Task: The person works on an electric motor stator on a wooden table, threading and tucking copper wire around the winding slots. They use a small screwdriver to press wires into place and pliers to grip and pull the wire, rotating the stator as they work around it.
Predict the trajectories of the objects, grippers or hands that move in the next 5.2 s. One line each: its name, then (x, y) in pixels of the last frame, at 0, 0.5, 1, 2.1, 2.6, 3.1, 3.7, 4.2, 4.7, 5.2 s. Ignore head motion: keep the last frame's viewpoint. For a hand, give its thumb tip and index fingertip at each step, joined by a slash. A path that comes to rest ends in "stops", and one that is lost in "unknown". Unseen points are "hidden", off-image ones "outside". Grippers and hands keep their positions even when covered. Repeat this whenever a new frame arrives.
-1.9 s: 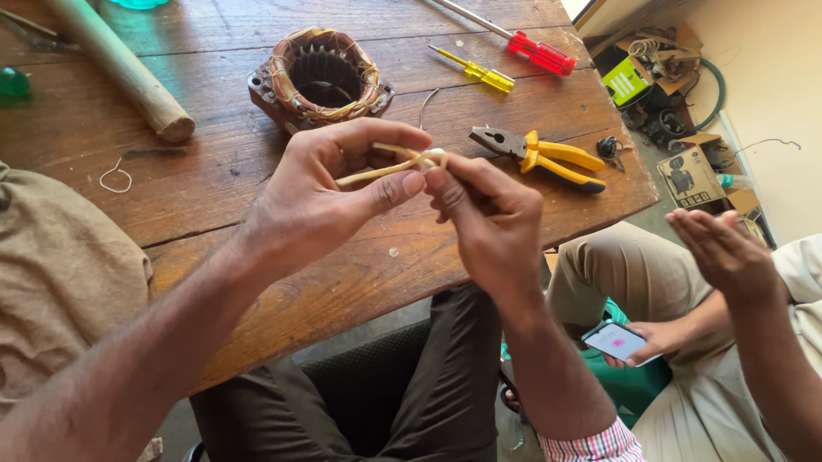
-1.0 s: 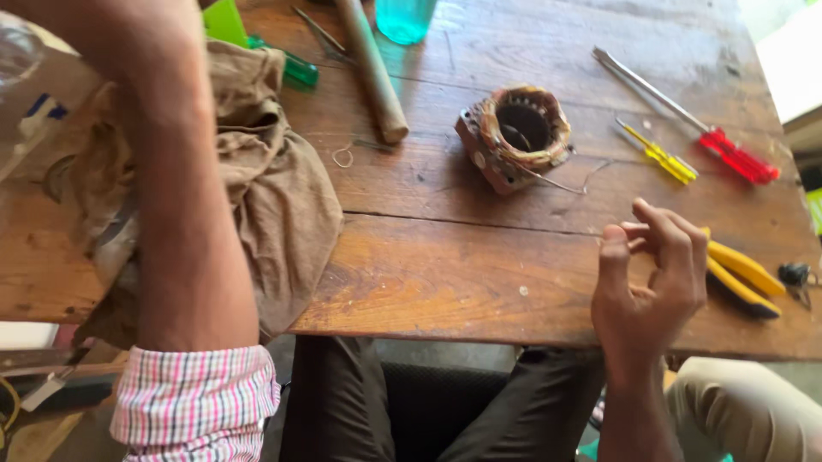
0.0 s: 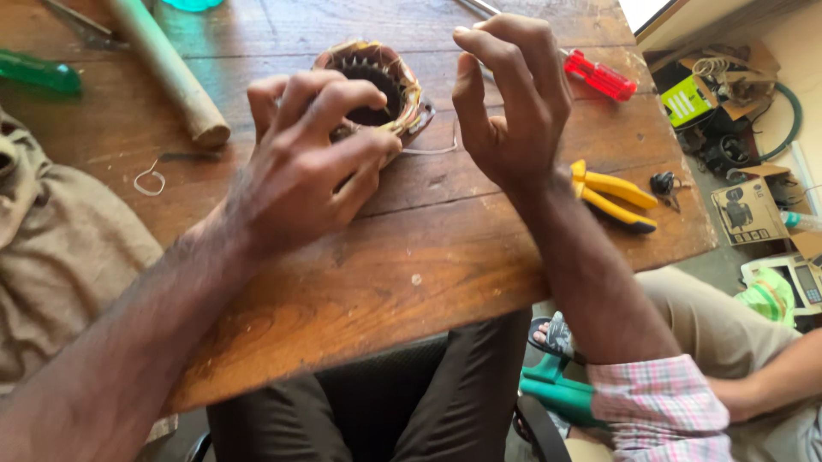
copper-wound motor stator: (372, 92) (356, 86) (361, 78) (367, 83) (361, 94) (359, 97) (354, 85) stops
left hand: (386, 163)/(384, 149) (370, 159)/(346, 157) (372, 137)/(366, 124) (362, 143)/(360, 127) (313, 127)/(326, 67) (328, 135)/(322, 98) (344, 136)/(336, 101) (368, 149)/(372, 124) (369, 145)/(364, 110) (353, 149)/(360, 115)
right hand: (468, 57)/(463, 36) (414, 126)/(411, 92) (410, 126)/(417, 117) (648, 59)/(782, 20) (432, 114)/(450, 100) (405, 144)/(439, 112) (428, 99)/(450, 101) (394, 129)/(398, 88) (383, 154)/(396, 143) (514, 74)/(522, 52)

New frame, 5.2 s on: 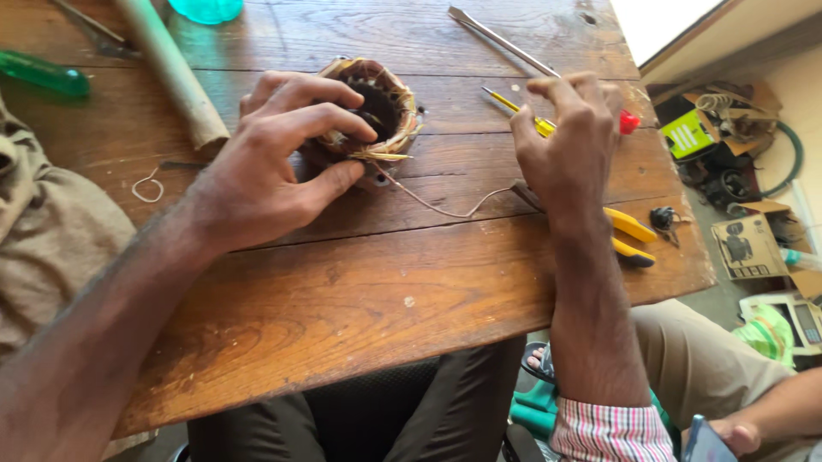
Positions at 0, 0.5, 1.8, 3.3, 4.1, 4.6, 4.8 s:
copper-wound motor stator: (367, 115) (367, 115) (369, 124) (360, 119) (362, 116) (367, 152) (365, 150)
small yellow screwdriver: (529, 117) (534, 86) (512, 163) (486, 150) (460, 160) (493, 169) (526, 127)
left hand: (358, 178)/(366, 145) (366, 177)/(371, 141) (361, 148)/(359, 135) (337, 174)/(345, 98) (365, 145)/(365, 138) (353, 138)/(347, 103) (374, 195)/(372, 155)
right hand: (522, 109)/(531, 88) (524, 95)/(530, 82) (505, 145)/(549, 138) (458, 121)/(471, 126) (429, 152)/(429, 144) (455, 177)/(458, 145) (504, 122)/(504, 111)

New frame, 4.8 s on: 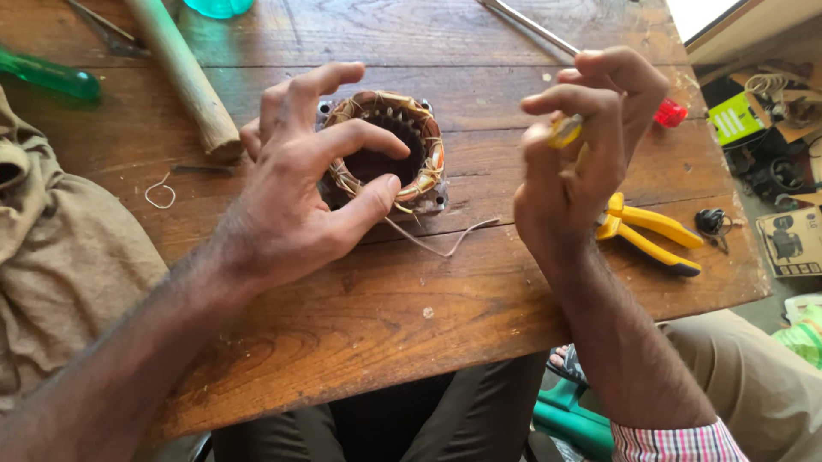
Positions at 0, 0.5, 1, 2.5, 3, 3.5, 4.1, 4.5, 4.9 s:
copper-wound motor stator: (381, 151) (383, 154) (387, 157) (391, 147) (389, 148) (399, 147) (390, 137) (391, 137) (399, 146)
small yellow screwdriver: (565, 131) (550, 165) (546, 166) (541, 180) (530, 200) (528, 195) (556, 174) (563, 176) (567, 175)
left hand: (391, 200)/(390, 157) (388, 224)/(395, 194) (385, 229)/(402, 167) (413, 195)/(400, 188) (407, 187)/(390, 180) (422, 202)/(422, 174) (441, 188)/(438, 170) (435, 185)/(429, 174) (419, 203)/(441, 171)
right hand: (537, 121)/(537, 107) (566, 169)/(546, 127) (563, 168)/(551, 122) (557, 169)/(585, 134) (533, 194)/(566, 159) (534, 187)/(573, 156) (551, 160)/(586, 135) (553, 158)/(586, 135) (563, 154)/(591, 125)

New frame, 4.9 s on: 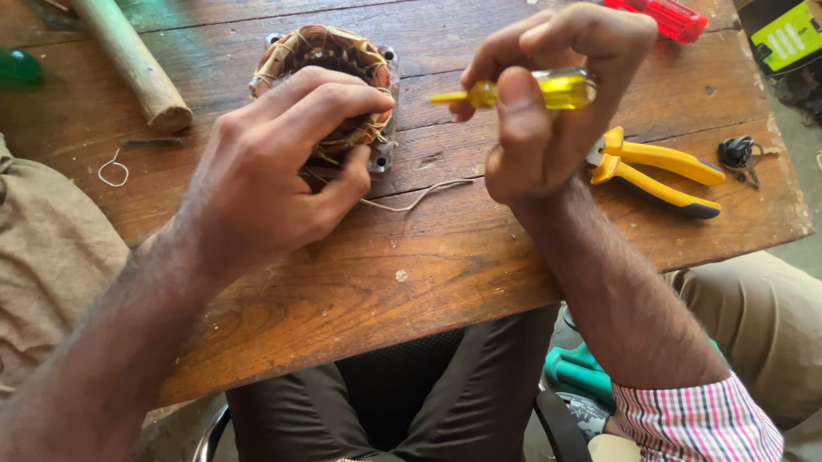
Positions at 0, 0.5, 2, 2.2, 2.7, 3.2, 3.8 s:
copper-wound motor stator: (329, 83) (322, 81) (324, 84) (325, 86) (332, 94) (325, 103) (336, 97)
small yellow screwdriver: (520, 94) (478, 73) (574, 28) (511, 28) (474, 62) stops
yellow-handled pliers: (623, 160) (623, 160) (623, 160) (623, 160) (605, 161) (643, 147) (448, 240)
left hand: (366, 150)/(382, 109) (377, 153)/(384, 106) (382, 130)/(374, 133) (389, 118)/(377, 128) (378, 128)/(366, 118) (370, 163)/(364, 126) (405, 190)/(364, 111)
right hand: (521, 71)/(551, 27) (501, 37)/(501, 25) (541, 5)/outside (484, 44)/outside (575, 179)/(629, 144) (681, 121)/(668, 141) (517, 282)/(472, 249)

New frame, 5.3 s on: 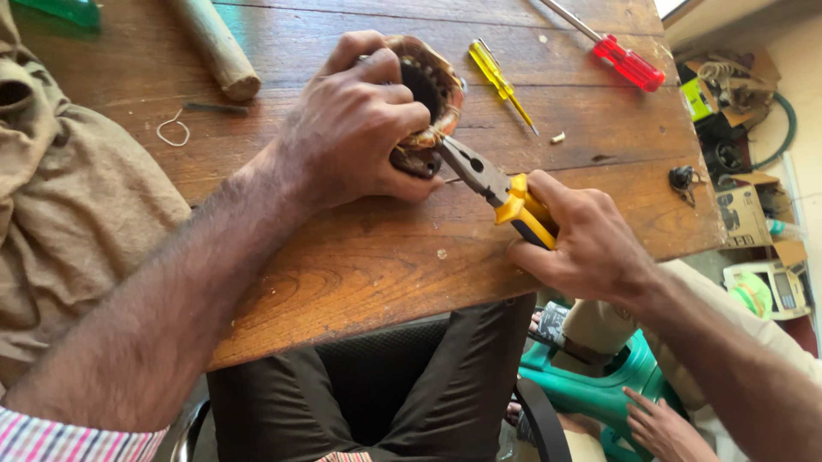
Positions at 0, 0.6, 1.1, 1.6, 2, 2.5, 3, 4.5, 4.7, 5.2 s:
copper-wound motor stator: (414, 100) (420, 105) (420, 102) (421, 105) (424, 107) (424, 112) (424, 110) (418, 116) (421, 113) (428, 121)
yellow-handled pliers: (511, 200) (511, 156) (517, 157) (516, 221) (520, 218) (523, 188) (516, 162) (502, 136) (537, 111) (560, 107)
left hand: (441, 186)/(407, 132) (433, 196)/(396, 147) (431, 197)/(396, 141) (432, 191)/(404, 139) (432, 194)/(406, 140) (435, 193)/(413, 127) (434, 191)/(414, 127) (430, 187)/(428, 63) (436, 184)/(430, 69) (419, 162)/(435, 135)
right hand: (520, 246)/(532, 212) (514, 166)/(530, 134) (525, 181)/(533, 135) (553, 248)/(522, 242) (542, 258)/(525, 241) (539, 207)/(546, 184) (523, 177)/(531, 142) (509, 174)/(517, 165) (527, 153)/(535, 155) (552, 129)/(578, 110)

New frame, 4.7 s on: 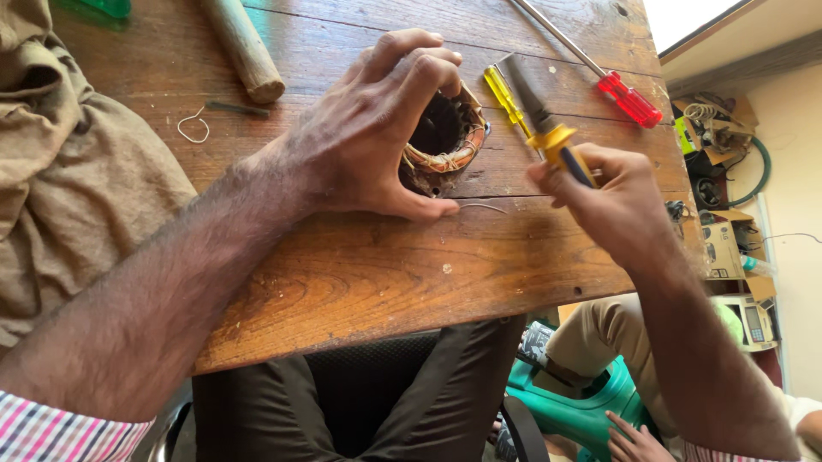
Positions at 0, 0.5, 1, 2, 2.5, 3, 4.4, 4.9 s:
small yellow screwdriver: (510, 105) (510, 105) (508, 95) (553, 178) (539, 161) (552, 173) (552, 195) (552, 143)
yellow-handled pliers: (550, 139) (569, 136) stops
left hand: (446, 201)/(453, 91) (432, 178)/(451, 153) (430, 176)/(440, 150) (442, 173)/(445, 138) (454, 181)/(452, 133) (444, 186)/(448, 143) (428, 146)/(410, 144) (435, 142)/(416, 136)
right hand: (534, 177)/(540, 180) (556, 156)/(583, 140) (509, 104)/(522, 101) (507, 181)/(549, 160) (494, 167)/(523, 145) (507, 175)/(546, 155) (502, 191)/(550, 174) (511, 145)/(538, 130)

